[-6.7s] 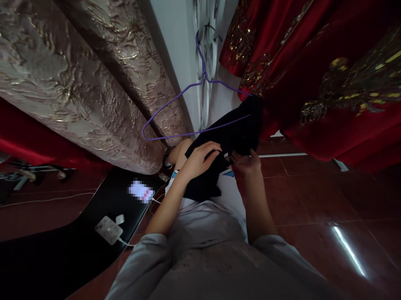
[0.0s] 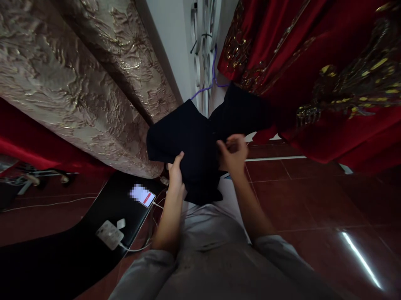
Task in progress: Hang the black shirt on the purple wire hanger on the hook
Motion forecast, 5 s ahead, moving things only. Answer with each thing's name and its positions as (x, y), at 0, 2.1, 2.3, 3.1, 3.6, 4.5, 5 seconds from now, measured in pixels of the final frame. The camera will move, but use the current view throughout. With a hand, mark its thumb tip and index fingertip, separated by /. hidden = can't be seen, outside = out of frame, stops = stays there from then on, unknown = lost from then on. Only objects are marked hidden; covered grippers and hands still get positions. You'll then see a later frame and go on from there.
black shirt: (202, 146) (204, 138) (209, 155) (214, 167) (202, 160) (196, 163) (223, 141)
left hand: (183, 152)/(179, 148) (148, 121)/(155, 117) (176, 150)/(179, 149) unknown
right hand: (222, 145)/(227, 141) (202, 148)/(201, 156) (221, 149)/(221, 158) (214, 145)/(212, 144) (202, 132)/(200, 134) (225, 143)/(222, 136) (269, 105)/(259, 115)

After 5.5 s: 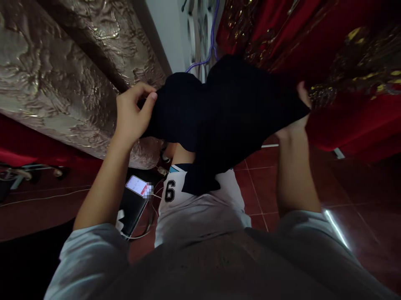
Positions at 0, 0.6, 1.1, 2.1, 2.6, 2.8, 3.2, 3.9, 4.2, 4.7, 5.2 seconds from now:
black shirt: (216, 117) (214, 128) (222, 134) (179, 141) (197, 120) (201, 121) (197, 125) (193, 119) (194, 119) (194, 117) (192, 126)
purple wire hanger: (209, 71) (209, 56) (209, 35) (149, 110) (190, 53) (202, 67) (198, 73) (187, 74) stops
left hand: (156, 91)/(157, 92) (197, 98)/(206, 91) (184, 119)/(184, 97) (133, 131)/(146, 124) (171, 75)/(162, 65) (178, 87)/(176, 75) (173, 89)/(174, 81) (197, 158)/(193, 151) (195, 152)/(195, 152) (194, 134)/(193, 124) (106, 94)/(119, 96)
right hand: (307, 76)/(280, 95) (222, 162)/(226, 153) (231, 180)/(221, 159) (240, 81)/(242, 73) (307, 44)/(285, 74) (293, 88)/(295, 90) (199, 131)/(197, 145) (195, 153)/(200, 164) (199, 145)/(197, 151) (202, 97)/(202, 119) (196, 132)/(196, 141)

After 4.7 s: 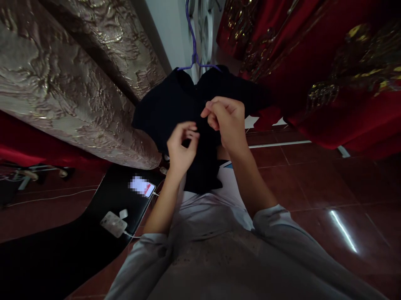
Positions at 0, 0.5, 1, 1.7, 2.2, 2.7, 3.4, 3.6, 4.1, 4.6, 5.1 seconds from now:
black shirt: (195, 117) (194, 125) (212, 143) (200, 151) (194, 149) (199, 138) (199, 135) (198, 131) (209, 130) (215, 136) (222, 117)
left hand: (195, 133)/(195, 124) (110, 95)/(122, 96) (200, 133)/(204, 134) (179, 153)/(175, 146) (152, 148)/(149, 148) (154, 110)/(147, 114) (143, 113)/(144, 115) (143, 99)/(142, 95) (155, 90)/(155, 85) (164, 83)/(167, 81) (165, 87)/(163, 97)
right hand: (203, 96)/(203, 118) (198, 132)/(198, 140) (226, 138)/(217, 145) (205, 127)/(214, 122) (208, 113)/(212, 113) (235, 108)/(243, 113) (239, 102)/(250, 107) (238, 103)/(244, 108) (266, 100)/(272, 93) unknown

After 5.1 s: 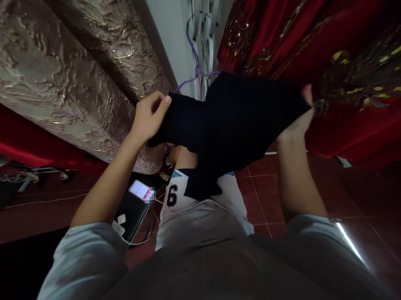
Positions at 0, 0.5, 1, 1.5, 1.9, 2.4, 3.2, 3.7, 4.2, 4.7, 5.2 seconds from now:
black shirt: (222, 127) (231, 114) (184, 191) (199, 129) (200, 134) (198, 135) (202, 129) (201, 127) (205, 128) (201, 128) (206, 161)
purple wire hanger: (200, 83) (187, 78) (175, 138) (235, 81) (209, 88) stops
left hand: (171, 99)/(169, 107) (176, 95)/(177, 94) (203, 118)/(201, 134) (145, 124)/(172, 128) (177, 139)/(170, 130) (183, 152)/(179, 150) (206, 161)/(205, 154) (203, 155)/(205, 156) (204, 135)/(203, 125) (145, 96)/(148, 95) (191, 137)/(190, 139)
right hand: (304, 72)/(271, 78) (328, 62)/(262, 77) (200, 147)/(200, 111) (240, 131)/(264, 97) (239, 132)/(247, 93) (199, 156)/(202, 161) (205, 155)/(208, 163) (206, 153)/(205, 160) (219, 99)/(214, 113) (205, 136)/(203, 144) (229, 150)/(232, 147)

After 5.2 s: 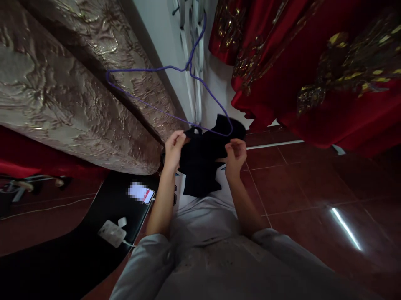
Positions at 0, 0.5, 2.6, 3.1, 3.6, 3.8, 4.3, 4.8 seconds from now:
black shirt: (202, 158) (206, 165) (198, 148) (215, 133) (211, 128) (220, 124) (220, 120) (180, 181)
purple wire hanger: (184, 85) (184, 85) (206, 82) (199, 81) (200, 79) (200, 73) (222, 47) (169, 139)
left hand: (185, 135)/(185, 136) (195, 149)/(207, 155) (153, 109)/(158, 107) (159, 93)/(150, 84) (168, 92)/(169, 84) (191, 93)/(192, 68) (167, 107)/(171, 86) (178, 156)/(185, 153)
right hand: (225, 145)/(228, 142) (196, 163)/(196, 164) (228, 119)/(235, 129) (261, 96)/(264, 106) unknown

